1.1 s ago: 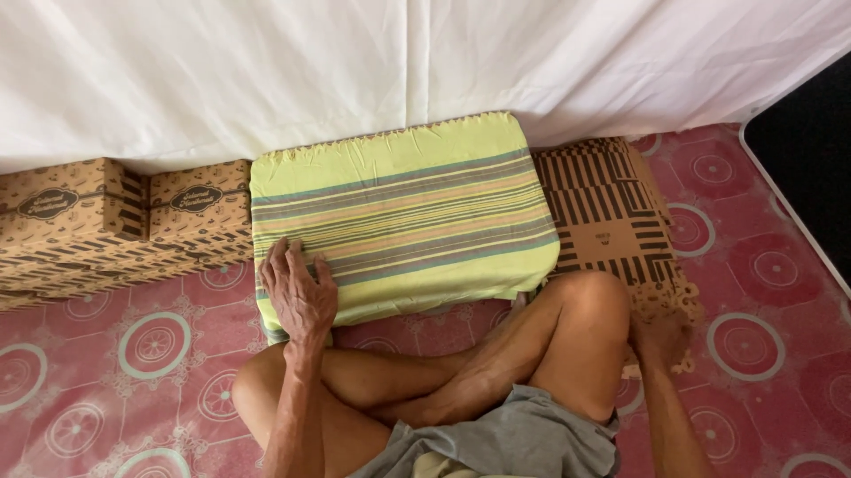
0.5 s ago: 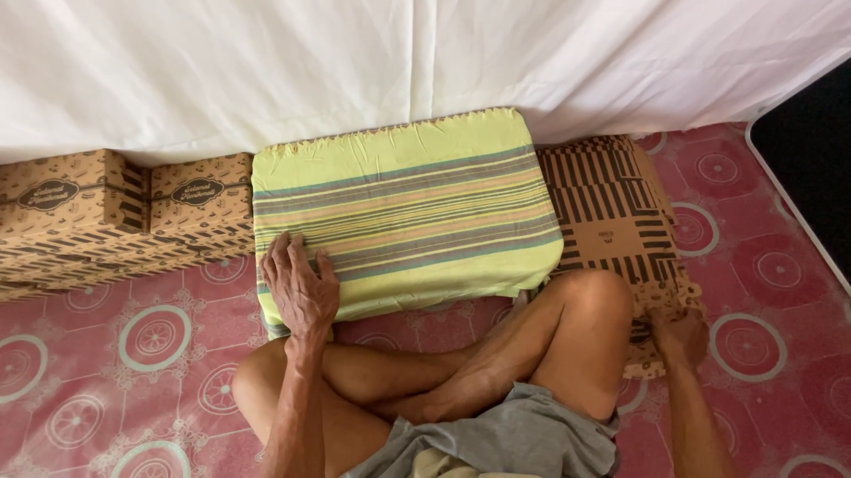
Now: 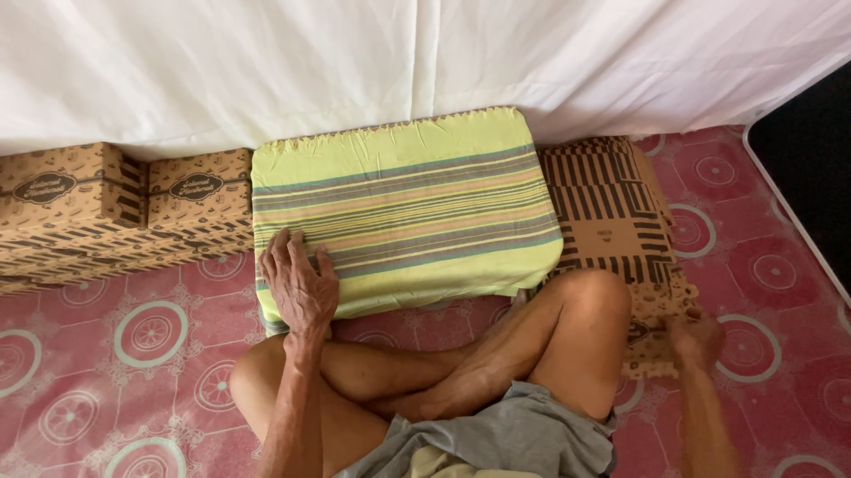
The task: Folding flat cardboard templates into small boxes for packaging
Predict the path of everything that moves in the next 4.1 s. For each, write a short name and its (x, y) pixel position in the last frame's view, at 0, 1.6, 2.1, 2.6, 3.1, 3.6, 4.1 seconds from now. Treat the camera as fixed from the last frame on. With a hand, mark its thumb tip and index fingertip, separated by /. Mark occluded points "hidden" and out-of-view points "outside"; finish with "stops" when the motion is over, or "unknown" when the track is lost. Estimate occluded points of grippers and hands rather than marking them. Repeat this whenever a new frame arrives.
flat printed cardboard box template: (618, 252) hidden (438, 181) (348, 213) (355, 225) stops
left hand: (319, 249)/(300, 232) (491, 263)/(479, 203) (329, 207)/(346, 205) (278, 257)/(295, 274) (310, 280)/(342, 293) (352, 298)/(353, 265) (354, 322)/(365, 266)

